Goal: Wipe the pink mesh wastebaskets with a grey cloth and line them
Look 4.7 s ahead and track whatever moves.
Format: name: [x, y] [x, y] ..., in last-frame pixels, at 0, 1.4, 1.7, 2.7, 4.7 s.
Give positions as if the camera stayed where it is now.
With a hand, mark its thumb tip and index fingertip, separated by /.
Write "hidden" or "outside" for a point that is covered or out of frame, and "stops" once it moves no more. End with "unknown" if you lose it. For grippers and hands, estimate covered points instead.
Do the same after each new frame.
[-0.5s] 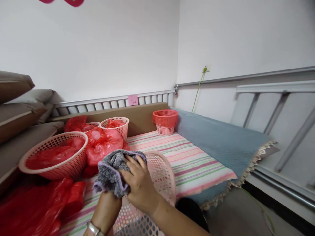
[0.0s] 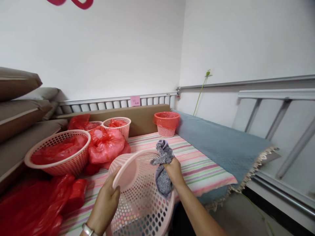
pink mesh wastebasket: [140, 191] [144, 195] [146, 197] [147, 196] [144, 194]
grey cloth: [163, 167] [156, 154] [173, 171] [170, 168] [122, 156]
right hand: [163, 160]/[162, 153] [159, 160]/[155, 147] [174, 173]/[173, 160] [172, 165]/[170, 154] [130, 164]/[125, 153]

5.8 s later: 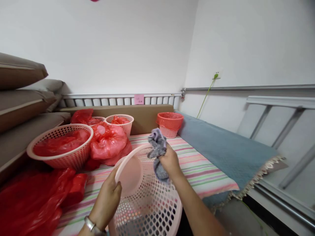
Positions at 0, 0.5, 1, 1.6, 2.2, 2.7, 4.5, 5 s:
pink mesh wastebasket: [145, 190] [145, 188] [149, 192] [145, 191] [147, 194] [143, 196] [147, 188] [155, 193]
grey cloth: [158, 153] [166, 162] [130, 154] [168, 167] [136, 160] [172, 172] hidden hidden
left hand: [122, 180]/[125, 160] [129, 167]/[134, 153] [132, 168]/[144, 160] [128, 173]/[136, 154] [131, 177]/[141, 161] [126, 177]/[136, 156] [124, 174]/[130, 149] [134, 167]/[142, 145]
right hand: [159, 154]/[156, 144] [168, 159]/[167, 151] [139, 163]/[131, 150] [170, 164]/[168, 154] [144, 170]/[138, 153] [175, 175]/[174, 162] unknown

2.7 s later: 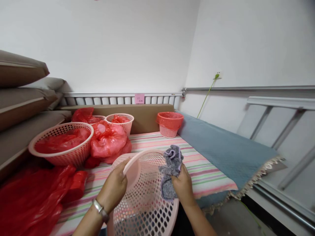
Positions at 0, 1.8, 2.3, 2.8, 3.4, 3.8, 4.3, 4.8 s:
pink mesh wastebasket: [142, 193] [146, 186] [154, 190] [157, 182] [153, 176] [151, 173] [150, 174] [148, 176]
grey cloth: [171, 170] hidden hidden hidden [133, 173] [134, 166] [135, 169] [140, 171]
left hand: [125, 174]/[135, 154] [124, 172]/[129, 148] [134, 165]/[142, 144] [138, 160]/[146, 142] [132, 152]/[137, 137] [130, 151]/[133, 137] [128, 152]/[131, 137] [128, 152]/[131, 137]

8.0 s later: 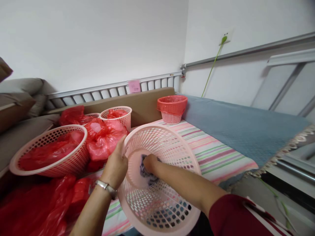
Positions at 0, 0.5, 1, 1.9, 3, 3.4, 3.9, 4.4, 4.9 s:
pink mesh wastebasket: [158, 180] [160, 192] [137, 178] [142, 177] [143, 168] [140, 173] [142, 174] [140, 177] [135, 178]
grey cloth: [147, 170] [137, 177] [138, 158] [141, 167] [160, 172] [145, 175] [161, 181] [145, 168] [144, 168]
left hand: [126, 154]/[128, 135] [123, 178]/[126, 159] [96, 200]/[94, 188] [137, 191]/[134, 174] [159, 176]/[158, 166] [141, 172]/[141, 168] [162, 192]/[158, 175] [142, 162]/[139, 158] [144, 165]/[141, 161]
right hand: [143, 167]/[143, 162] [142, 178]/[138, 171] [193, 187]/[194, 162] [165, 187]/[164, 179] [168, 179]/[164, 173] [169, 180]/[166, 177] [170, 184]/[165, 178] [170, 179]/[166, 175] [165, 191]/[159, 184]

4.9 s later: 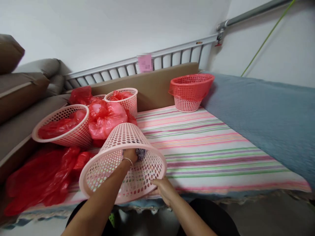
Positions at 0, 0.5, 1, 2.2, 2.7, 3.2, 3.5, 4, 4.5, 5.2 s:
pink mesh wastebasket: [124, 163] [120, 165] [122, 164] [110, 170] [108, 175] [107, 178] [106, 179] [112, 172] [120, 168] [116, 171]
grey cloth: [140, 154] [140, 175] [138, 158] hidden [134, 194] [123, 165] [127, 168] [131, 181] [135, 162] [136, 169]
left hand: [139, 151]/[138, 147] [136, 170]/[141, 166] [136, 150]/[135, 146] unknown
right hand: [151, 182]/[149, 173] [152, 183]/[148, 176] [151, 180]/[149, 173] [134, 189]/[134, 185] [141, 185]/[137, 182] [137, 185]/[137, 179] [134, 195]/[134, 185] [143, 185]/[141, 178] [147, 184]/[147, 174] [146, 188]/[143, 179]

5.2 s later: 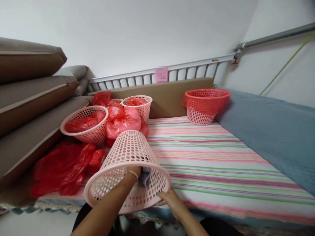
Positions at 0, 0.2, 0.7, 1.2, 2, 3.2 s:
grey cloth: [147, 174] [148, 176] [149, 183] [140, 173] [146, 197] [141, 167]

